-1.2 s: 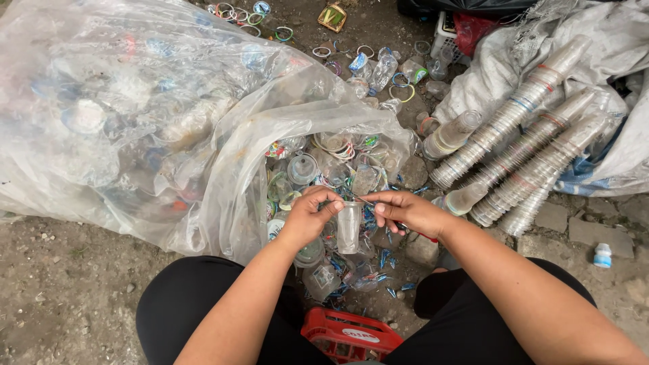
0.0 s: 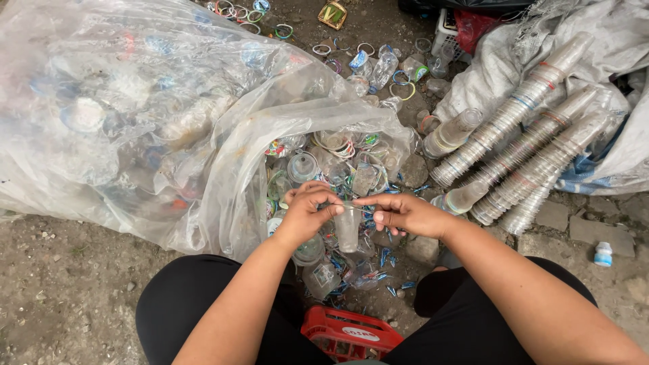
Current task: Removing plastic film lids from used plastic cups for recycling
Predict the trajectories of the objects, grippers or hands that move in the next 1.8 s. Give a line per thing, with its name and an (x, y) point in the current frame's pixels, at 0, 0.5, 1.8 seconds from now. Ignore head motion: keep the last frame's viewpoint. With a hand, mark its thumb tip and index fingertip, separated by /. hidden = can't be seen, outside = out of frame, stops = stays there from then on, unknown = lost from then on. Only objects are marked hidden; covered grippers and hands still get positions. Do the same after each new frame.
right hand: (378, 216)/(360, 200) (379, 219)/(361, 205) (381, 200)/(371, 190)

